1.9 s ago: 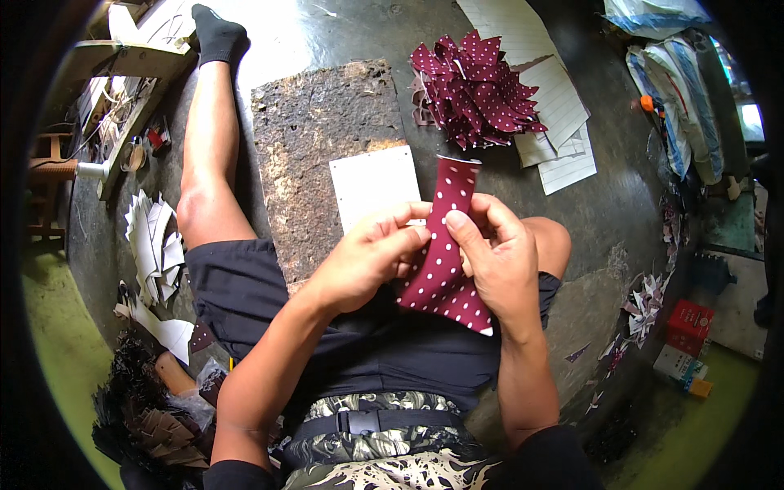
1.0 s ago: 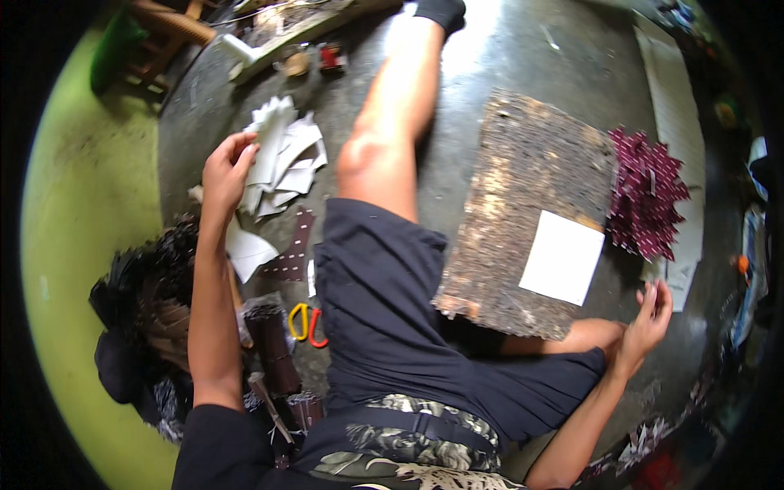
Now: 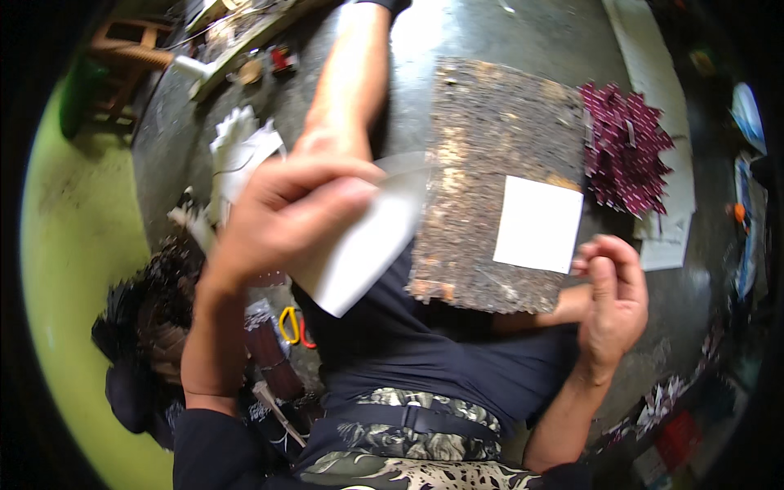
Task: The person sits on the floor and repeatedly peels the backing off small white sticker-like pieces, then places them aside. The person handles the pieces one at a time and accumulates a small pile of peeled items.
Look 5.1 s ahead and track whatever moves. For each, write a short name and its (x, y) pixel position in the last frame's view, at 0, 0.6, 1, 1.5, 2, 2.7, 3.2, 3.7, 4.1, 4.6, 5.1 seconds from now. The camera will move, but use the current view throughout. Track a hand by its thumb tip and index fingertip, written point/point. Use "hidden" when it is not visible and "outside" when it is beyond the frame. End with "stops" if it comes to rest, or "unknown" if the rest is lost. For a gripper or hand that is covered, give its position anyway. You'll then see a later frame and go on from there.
white-backed maroon polka-dot fabric piece: (365, 239) (521, 271) (525, 273) (525, 273) (526, 272) (525, 269) (530, 270) (531, 272) (534, 271) (541, 269) (568, 255)
left hand: (337, 198)/(348, 180) (543, 246)/(561, 222) (545, 248)/(562, 227) (540, 248)/(557, 229) (543, 248)/(556, 230) (542, 249)/(558, 231) (541, 250)/(557, 230) (541, 253)/(554, 235) (537, 253)/(553, 236) (535, 254)/(552, 238) (541, 254)/(554, 239)
right hand: (596, 261)/(597, 240) (563, 229)/(561, 222) (569, 221)/(557, 224) (566, 221)/(552, 227) (566, 217)/(552, 228) (564, 217)/(552, 228) (560, 220)/(550, 227) (556, 215)/(547, 229) (553, 213)/(549, 228) (552, 205)/(552, 220) (570, 224)/(601, 209)

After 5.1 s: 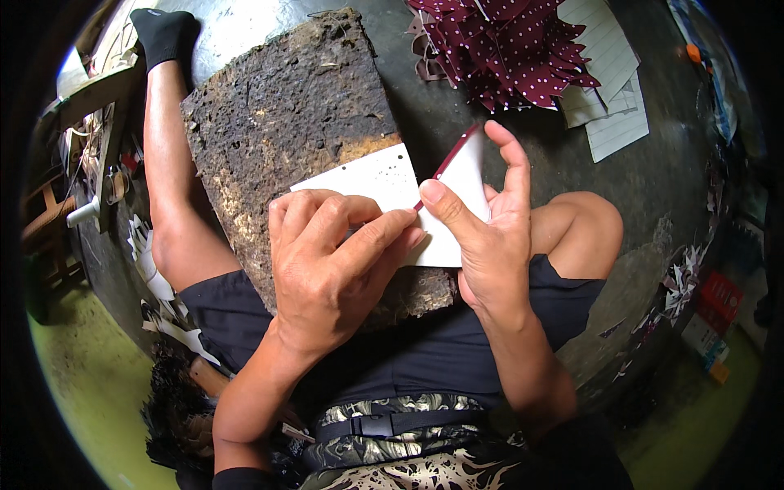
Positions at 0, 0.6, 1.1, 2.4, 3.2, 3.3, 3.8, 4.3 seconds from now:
white-backed maroon polka-dot fabric piece: (446, 220) (444, 217) (446, 213) (448, 211) (448, 209) (453, 203) (512, 219) (381, 324)
left hand: (406, 238)/(405, 219) (397, 249)/(407, 219) (396, 243)/(405, 218) (403, 231)/(404, 210) (404, 227)/(401, 211) (405, 226)/(409, 203) (487, 269)/(488, 270) (362, 330)/(376, 295)
right hand: (426, 183)/(487, 126) (419, 181)/(457, 114) (417, 181)/(443, 119) (436, 179)/(456, 133) (453, 171)/(475, 132) (462, 165)/(483, 130) (578, 232)/(599, 206) (491, 267)/(441, 244)

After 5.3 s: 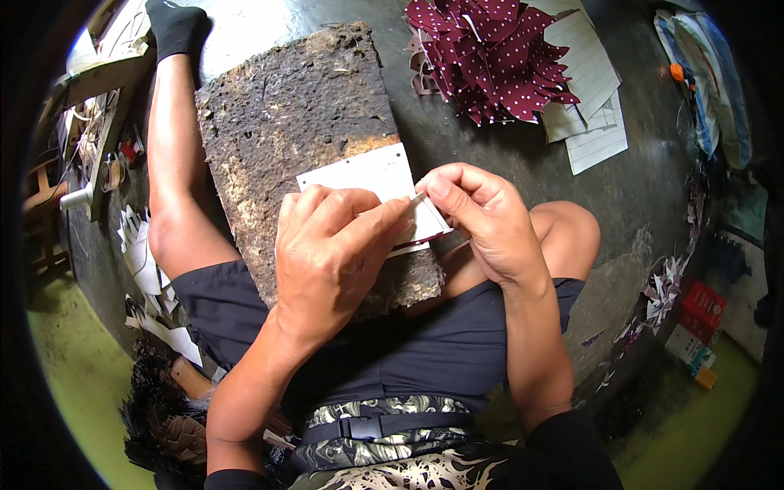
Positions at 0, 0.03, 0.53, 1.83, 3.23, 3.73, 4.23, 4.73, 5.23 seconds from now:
white-backed maroon polka-dot fabric piece: (407, 230) (407, 230) (413, 230) (411, 229) (410, 259) (419, 256) (447, 231) (575, 137) (486, 40)
left hand: (393, 228)/(401, 206) (393, 229)/(402, 207) (392, 233)/(402, 209) (394, 235)/(396, 211) (389, 236)/(397, 211) (395, 230)/(396, 210) (405, 224)/(406, 208) (413, 217)/(416, 183) (396, 233)/(405, 211)
right hand: (421, 189)/(414, 189) (420, 187)/(414, 189) (414, 182)/(411, 193) (412, 181)/(409, 192) (416, 169)/(424, 182) (419, 167)/(428, 180) (519, 158)/(493, 162) (595, 120)/(660, 108) (484, 99)/(455, 68)

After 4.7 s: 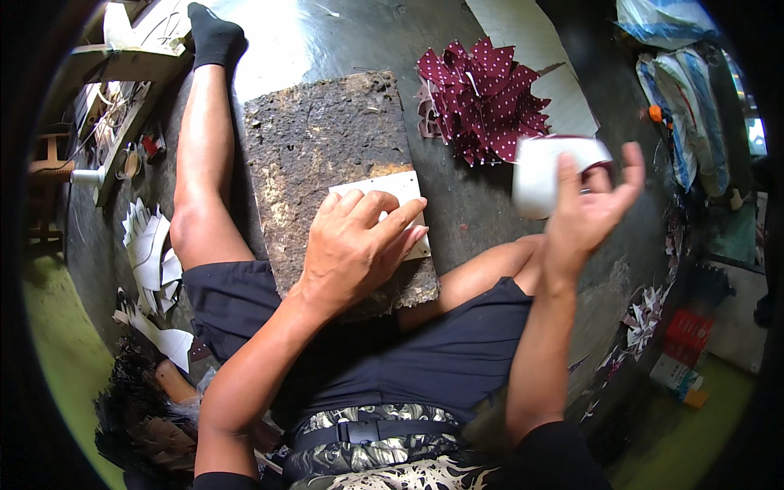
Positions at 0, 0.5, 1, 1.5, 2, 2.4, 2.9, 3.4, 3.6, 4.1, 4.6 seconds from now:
white-backed maroon polka-dot fabric piece: (549, 171) (483, 94) hidden hidden hidden hidden hidden hidden hidden hidden hidden
white-backed brown dotted fabric piece: hidden hidden hidden (136, 234) (274, 265) (615, 118) (486, 89) (506, 99) stops
white-backed maroon polka-dot fabric piece: hidden hidden hidden hidden hidden (141, 253) (139, 250) (339, 307) (420, 281) (426, 262) (427, 261)
left hand: (417, 234)/(422, 204) (403, 244)/(413, 225) (166, 252)/(152, 238) (141, 255)/(134, 245) (261, 303)/(245, 259) (140, 247)/(131, 247) (114, 262)/(113, 257) (299, 292)/(302, 272) (402, 250)/(394, 236) (402, 236)/(408, 219) (397, 244)/(410, 222)
right hand: (564, 157)/(620, 143) (477, 143)/(456, 116) (504, 225)/(497, 213) (474, 220)/(468, 203) (304, 310)/(299, 264) (654, 114)/(660, 98) (508, 123)/(512, 91) (443, 245)/(423, 208) (418, 241)/(416, 228) (423, 218)/(418, 211) (418, 209)/(419, 216)

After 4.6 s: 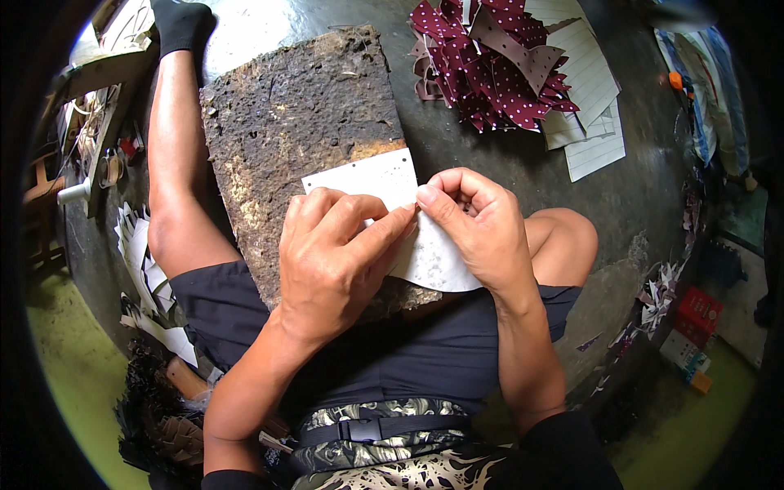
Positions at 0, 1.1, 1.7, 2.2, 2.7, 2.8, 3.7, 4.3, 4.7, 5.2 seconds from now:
white-backed maroon polka-dot fabric piece: (429, 255) (423, 249) (422, 237) (426, 233) (431, 225) (433, 223) (501, 242) (369, 238) (276, 245) (274, 248)
left hand: (393, 234)/(406, 211) (397, 237)/(406, 211) (392, 246)/(406, 218) (394, 251)/(406, 222) (400, 248)/(407, 224) (403, 246)/(409, 224) (465, 224)/(468, 204) (348, 233)/(357, 201) (403, 235)/(409, 204) (399, 243)/(411, 204)
right hand: (416, 191)/(418, 198) (421, 177)/(418, 194) (427, 162)/(427, 181) (433, 155)/(436, 173) (440, 152)/(444, 168) (441, 152)/(446, 168) (572, 222)/(555, 219) (413, 218)/(415, 200) (429, 204)/(422, 196) (417, 187)/(417, 196)

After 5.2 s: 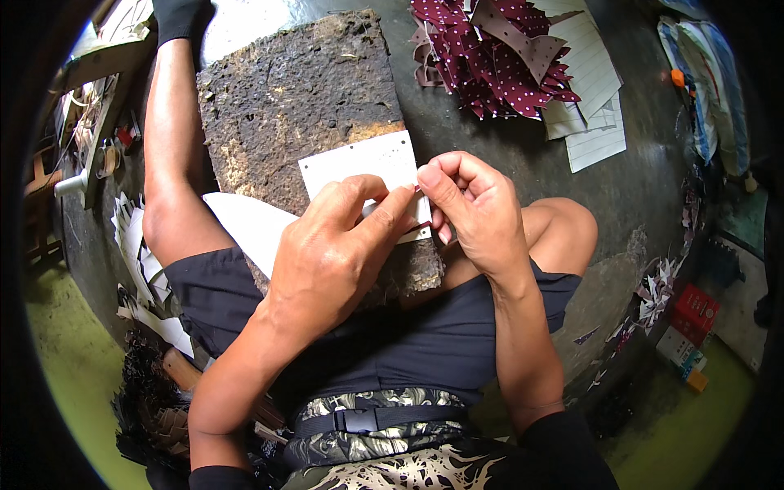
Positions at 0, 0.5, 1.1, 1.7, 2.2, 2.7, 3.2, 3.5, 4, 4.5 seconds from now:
white-backed maroon polka-dot fabric piece: (270, 233) (266, 229) (266, 229) (266, 229) (267, 230) (266, 229) (266, 230) (266, 229) (255, 222) (262, 213)
left hand: (397, 228)/(409, 188) (391, 219)/(408, 186) (385, 231)/(409, 191) (386, 231)/(410, 190) (384, 234)/(414, 189) (384, 233)/(413, 188) (385, 228)/(413, 192) (383, 234)/(411, 190) (387, 226)/(397, 195) (391, 229)/(399, 201)
right hand: (417, 171)/(416, 181) (419, 196)/(416, 178) (422, 176)/(416, 180) (423, 194)/(422, 178) (431, 177)/(424, 177) (424, 182)/(415, 180) (422, 181)/(413, 182) (429, 171)/(416, 180) (418, 171)/(411, 187) (422, 164)/(412, 183)

